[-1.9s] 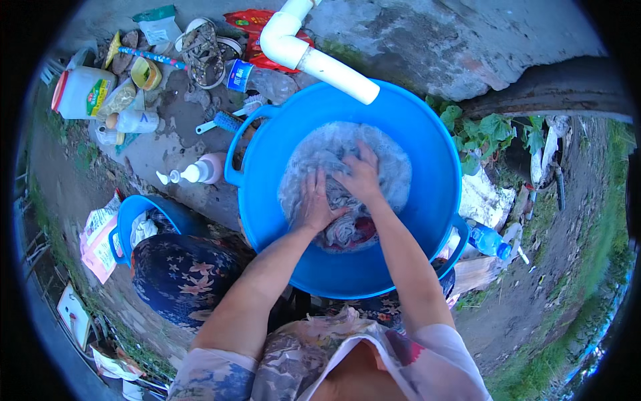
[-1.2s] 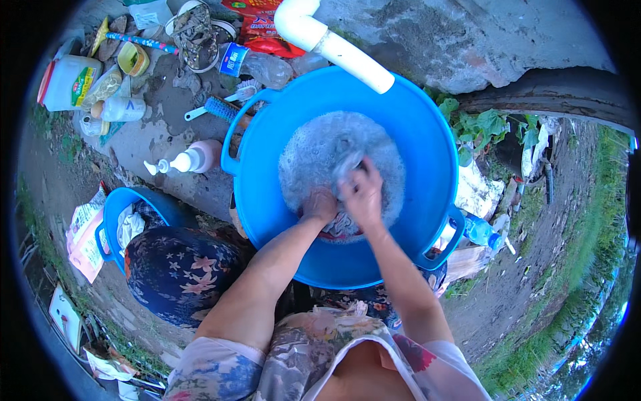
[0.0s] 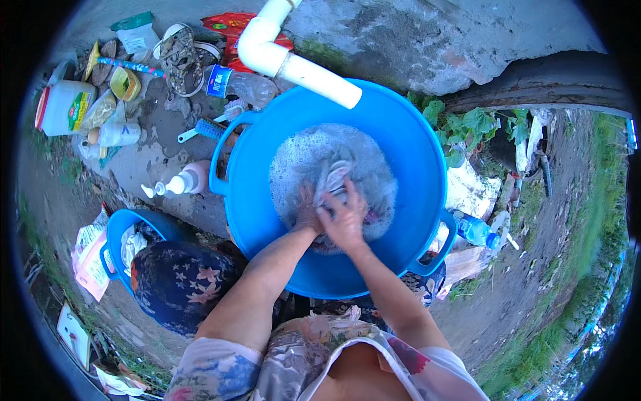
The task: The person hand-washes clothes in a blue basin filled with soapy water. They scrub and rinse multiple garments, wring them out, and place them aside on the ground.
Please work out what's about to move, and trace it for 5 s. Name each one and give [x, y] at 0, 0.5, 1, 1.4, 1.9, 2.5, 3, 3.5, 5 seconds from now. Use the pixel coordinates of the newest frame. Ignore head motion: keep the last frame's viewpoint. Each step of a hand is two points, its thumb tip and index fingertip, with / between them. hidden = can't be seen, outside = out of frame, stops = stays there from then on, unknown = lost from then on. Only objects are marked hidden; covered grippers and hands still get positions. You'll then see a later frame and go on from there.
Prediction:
grey garment with pink trim: [335, 180] [346, 182] [344, 184] [328, 174] [334, 197] [361, 193] [362, 183] [332, 196] [348, 177]
left hand: [335, 211]/[319, 181] [338, 214]/[323, 189] [339, 204]/[320, 183] [333, 211]/[327, 186] [341, 178]/[337, 155] [367, 179]/[370, 162] [370, 158]/[363, 158] [339, 168]/[335, 165] [352, 159]/[351, 154]
right hand: [323, 210]/[328, 196] [351, 182]/[357, 173] [345, 152]/[356, 151] [321, 181]/[328, 176] [342, 201]/[347, 197] [366, 182]/[371, 174] [377, 164]/[366, 165] [339, 178]/[345, 172] [366, 156]/[360, 164]

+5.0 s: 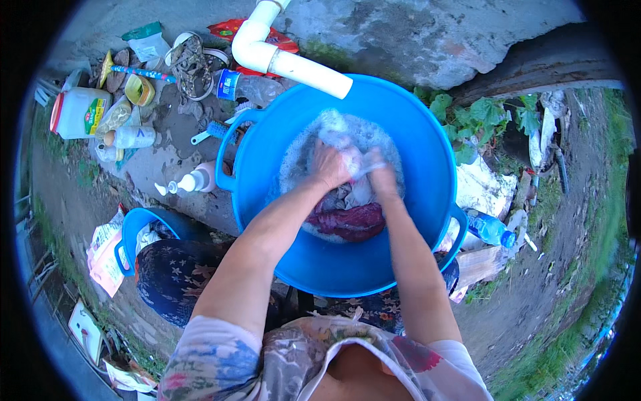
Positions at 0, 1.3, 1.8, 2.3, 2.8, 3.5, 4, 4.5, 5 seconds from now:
grey garment with pink trim: [353, 175] [351, 186] [341, 173] [351, 188] [339, 183] [392, 195] [365, 177] [342, 168] [366, 168]
left hand: [355, 157]/[354, 153] [357, 162]/[354, 157] [341, 177]/[341, 170] [350, 194]/[352, 185] [325, 145]/[316, 148] [357, 166]/[365, 152] [339, 172]/[349, 153] [336, 178]/[329, 165] [365, 174]/[366, 157]
right hand: [370, 154]/[365, 162] [363, 167]/[365, 172] [345, 179]/[351, 170] [352, 196]/[354, 194] [360, 188]/[368, 180] [462, 221]/[464, 210] [401, 196]/[397, 186] [340, 181]/[347, 170] [364, 178]/[376, 164]

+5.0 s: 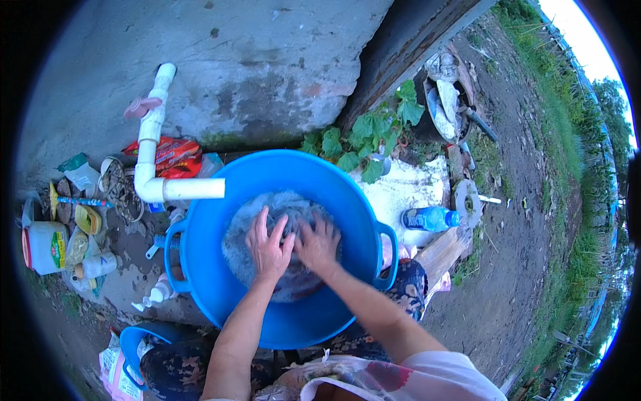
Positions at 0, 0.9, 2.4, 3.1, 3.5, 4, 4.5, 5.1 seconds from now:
grey garment with pink trim: [291, 229] [283, 251] [284, 231] [287, 249] [275, 245] [266, 233] [296, 245] [319, 211]
left hand: [291, 235]/[286, 220] [275, 255]/[273, 245] [280, 234]/[280, 232] [252, 240]/[245, 234] [238, 240]/[227, 222] [252, 247]/[246, 232] [239, 254]/[235, 221] [291, 244]/[280, 216]
right hand: [295, 237]/[300, 220] [284, 255]/[285, 245] [287, 236]/[292, 235] [343, 232]/[341, 226] [360, 195]/[362, 184] [296, 261]/[293, 242] [325, 224]/[329, 214] [344, 201]/[360, 173]

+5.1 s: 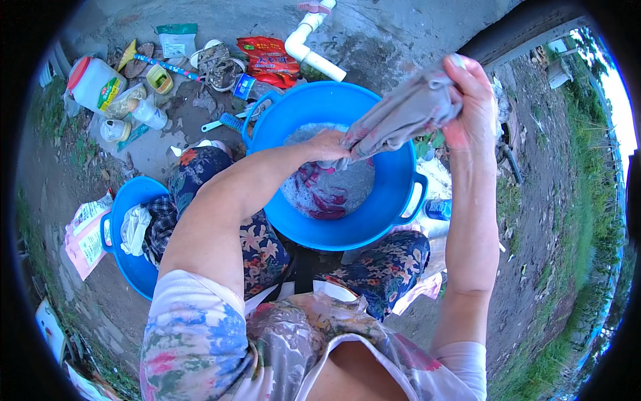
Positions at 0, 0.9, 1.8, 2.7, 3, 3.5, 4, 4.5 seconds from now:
grey garment with pink trim: [401, 115] [368, 131] [366, 152] [362, 133] [366, 151] [353, 158] [346, 142] [369, 162]
left hand: [350, 157]/[348, 137] [369, 58]/[388, 75] [372, 139]/[380, 150] [365, 109]/[380, 120] [354, 162]/[367, 133] [311, 152]/[319, 175] [342, 124]/[336, 111] [384, 209]/[383, 209]
right hand: [445, 62]/[451, 62] [394, 111]/[400, 99] [405, 112]/[388, 93] [393, 166]/[358, 153] [403, 154]/[369, 133] [379, 140]/[392, 134] [358, 141]/[366, 134] [371, 146]/[362, 142]

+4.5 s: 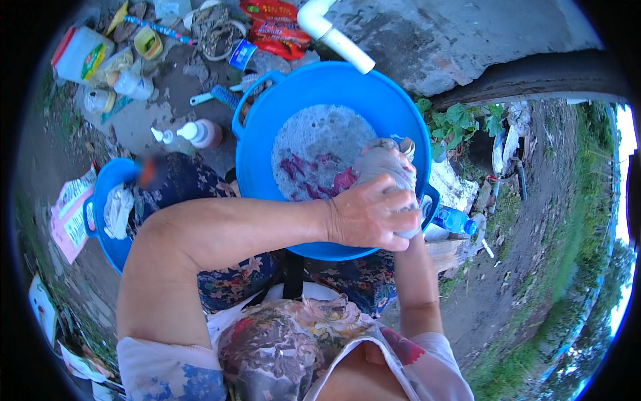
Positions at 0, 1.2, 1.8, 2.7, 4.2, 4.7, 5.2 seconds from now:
grey garment with pink trim: [383, 175] [396, 141] [389, 142] [391, 204] [439, 173] stops
small maroon garment: [307, 177] [307, 177] [307, 177] [307, 177] [307, 177] [311, 187] [335, 167]
left hand: [392, 237]/[391, 237] [363, 95]/[376, 107] [377, 104]/[365, 98] [402, 249]/[422, 241] [291, 163]/[302, 143] [296, 149]/[301, 162] [307, 150]/[318, 162]
right hand: [387, 154]/[376, 144] [422, 155]/[460, 158] [440, 182]/[441, 145] [411, 183]/[389, 170] [452, 169]/[464, 158] [313, 175]/[317, 172] [328, 162]/[332, 163]

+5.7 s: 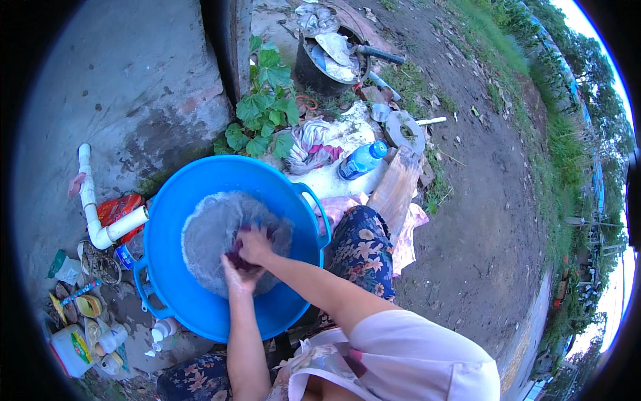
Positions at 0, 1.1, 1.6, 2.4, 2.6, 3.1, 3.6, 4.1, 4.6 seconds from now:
small maroon garment: [243, 253] [219, 259] [223, 269] [225, 275] [228, 275] [231, 278] [233, 270] [208, 261] [229, 249]
small silver can: [381, 112] [381, 112] [381, 112] [372, 89] [362, 76] [354, 66] [346, 57] stops
left hand: [223, 251]/[242, 247] [214, 254]/[197, 250] [226, 271]/[208, 257] [230, 278]/[214, 264] [231, 279]/[216, 263] [233, 281]/[219, 266] [234, 272]/[219, 258] [203, 255]/[219, 252] [217, 241]/[228, 237]
right hand: [241, 251]/[239, 241] [291, 268]/[279, 251] [378, 129]/[377, 114] [385, 82]/[367, 82] [371, 64]/[360, 68] [338, 59]/[348, 39] [246, 183]/[242, 174] [221, 273]/[219, 266] [229, 267]/[233, 262]

